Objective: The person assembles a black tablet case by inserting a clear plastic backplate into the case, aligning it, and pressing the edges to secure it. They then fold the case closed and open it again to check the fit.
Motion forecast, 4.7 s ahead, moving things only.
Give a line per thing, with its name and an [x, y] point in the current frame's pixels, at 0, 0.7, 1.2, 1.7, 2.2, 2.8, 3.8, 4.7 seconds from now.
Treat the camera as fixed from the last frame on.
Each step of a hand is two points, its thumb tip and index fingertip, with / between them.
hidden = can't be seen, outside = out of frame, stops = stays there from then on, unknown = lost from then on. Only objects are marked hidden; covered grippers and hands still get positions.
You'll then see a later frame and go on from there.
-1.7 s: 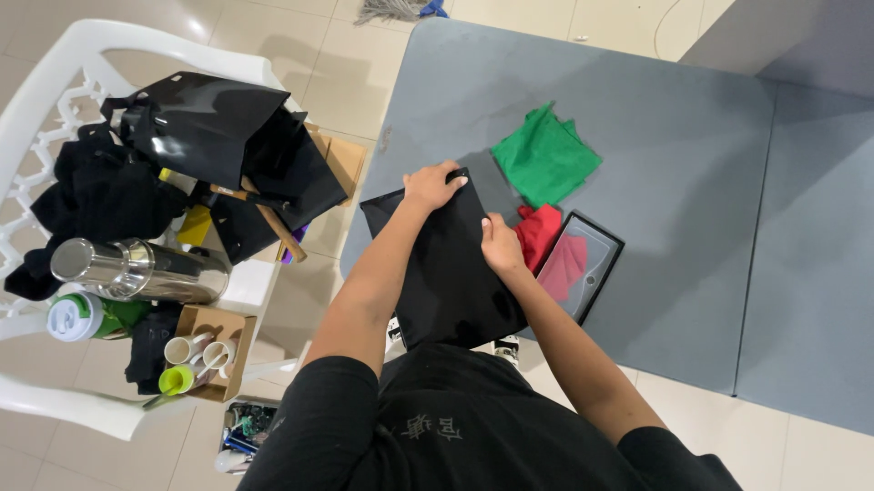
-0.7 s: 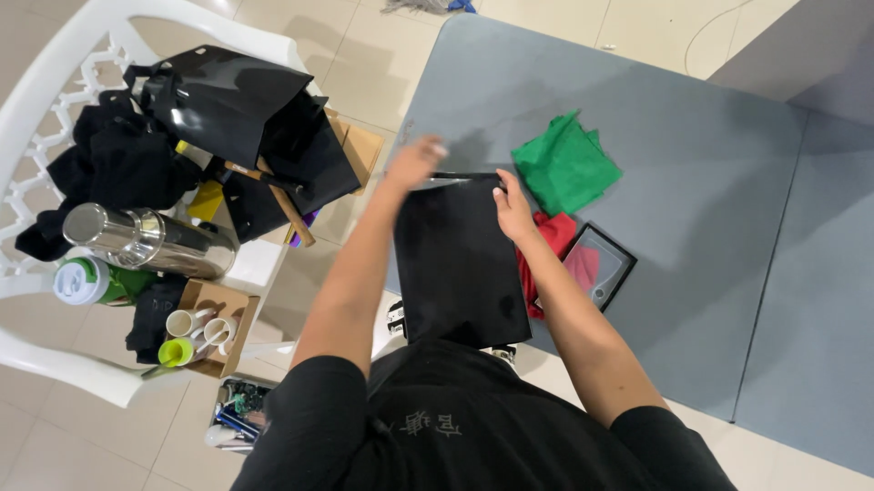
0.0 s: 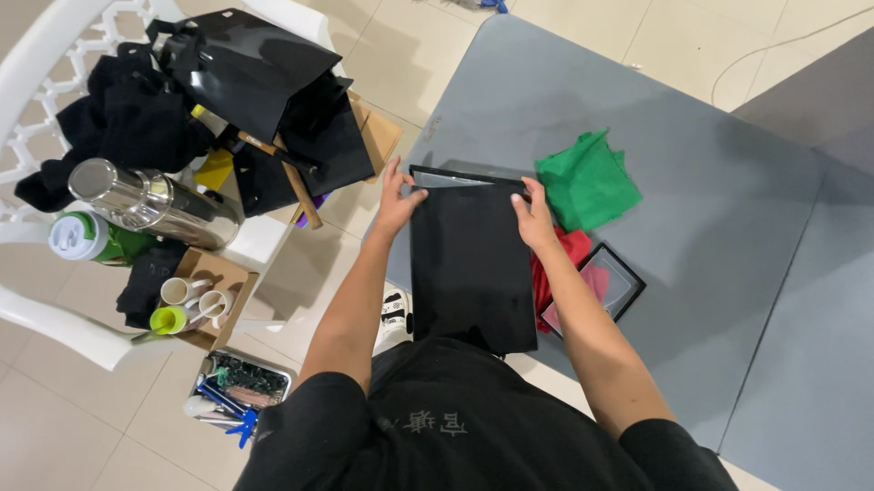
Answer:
left hand: [423, 191]/[409, 186] [420, 177]/[409, 185] [416, 187]/[413, 173] [417, 191]/[412, 177] [417, 192]/[414, 172] [423, 190]/[414, 186] [436, 198]/[427, 173] [435, 192]/[428, 175]
right hand: [518, 196]/[525, 176] [514, 191]/[512, 185] [521, 185]/[515, 178] [522, 187]/[517, 179] [521, 188]/[517, 181] [515, 186]/[516, 182] [498, 189]/[507, 182] [466, 185]/[465, 181]

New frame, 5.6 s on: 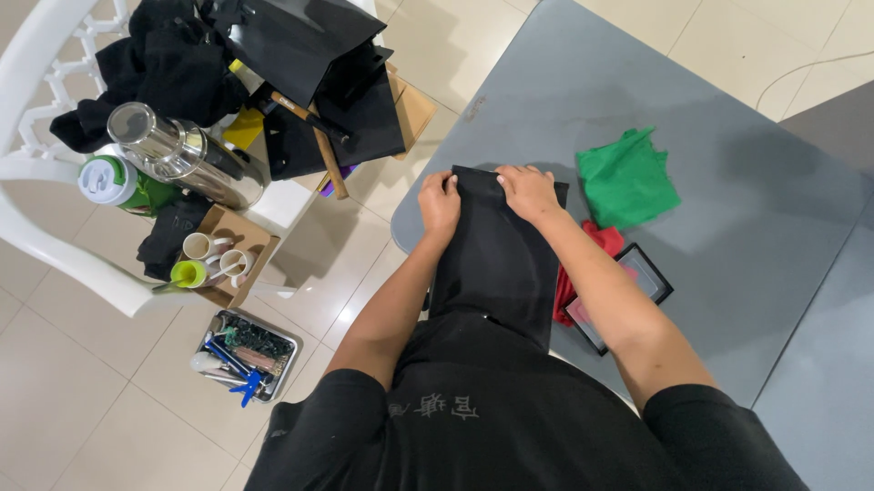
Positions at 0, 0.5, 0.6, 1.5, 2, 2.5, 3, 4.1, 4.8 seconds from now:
black plastic box with clear framed panel: [498, 254] [495, 253] [494, 249] [501, 206] [526, 168] [522, 179] [525, 178] [525, 182] [528, 184]
left hand: [452, 176]/[448, 173] [463, 179]/[464, 163] [463, 178]/[463, 160] [467, 116]/[460, 101] [464, 187]/[456, 160] [473, 134]/[455, 114] [481, 123]/[480, 102] [472, 138]/[465, 126] [444, 136]/[469, 121]
right hand: [501, 178]/[498, 173] [536, 186]/[537, 183] [549, 178]/[543, 176] [601, 132]/[590, 129] [601, 198]/[607, 176] [591, 217]/[593, 214] [591, 208]/[603, 197] [597, 156]/[616, 128] [608, 151]/[623, 122]

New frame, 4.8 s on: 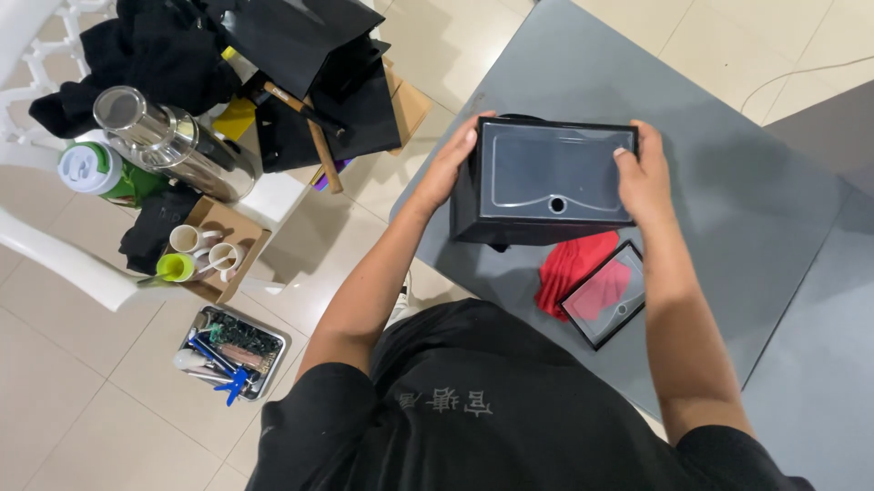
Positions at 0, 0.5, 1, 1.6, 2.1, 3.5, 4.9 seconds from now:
left hand: [469, 128]/[492, 115] [488, 173]/[491, 146] [502, 131]/[509, 120] [518, 134]/[521, 117] [516, 134]/[498, 132] [565, 141]/[551, 116] [493, 149]/[489, 138]
right hand: [624, 150]/[639, 122] [620, 113]/[614, 83] [615, 114]/[608, 84] [613, 119]/[609, 86] [607, 118]/[606, 87] [606, 121]/[606, 88] [600, 121]/[602, 90]

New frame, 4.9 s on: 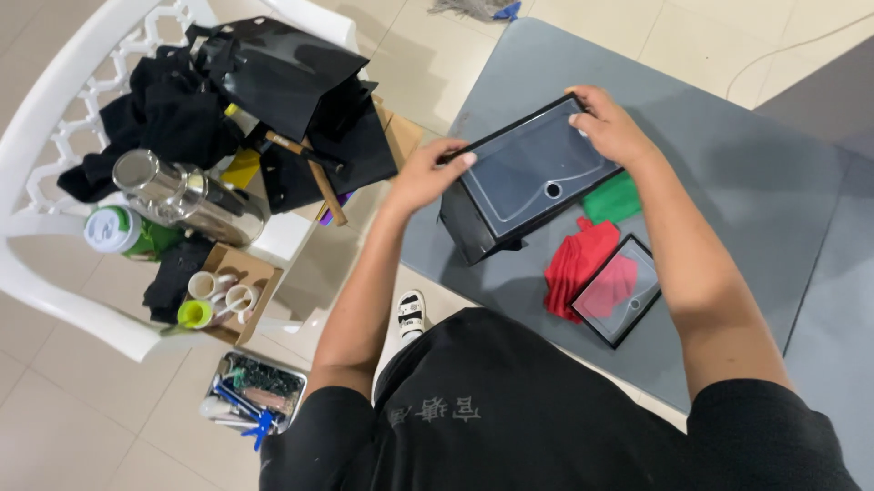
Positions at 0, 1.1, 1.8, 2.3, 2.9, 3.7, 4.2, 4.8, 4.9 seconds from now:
left hand: [470, 157]/[466, 149] [467, 153]/[468, 160] [457, 182]/[455, 171] [465, 149]/[466, 155] [459, 142]/[466, 131] [498, 176]/[469, 150] [545, 80]/[522, 48] [525, 108]/[498, 97] [519, 110]/[502, 90]
right hand: [571, 120]/[569, 91] [579, 121]/[575, 93] [575, 127]/[571, 100] [580, 109]/[573, 100] [582, 125]/[615, 107] [555, 144]/[586, 114] [546, 166]/[570, 124] [594, 180]/[609, 176] [594, 176]/[606, 162]

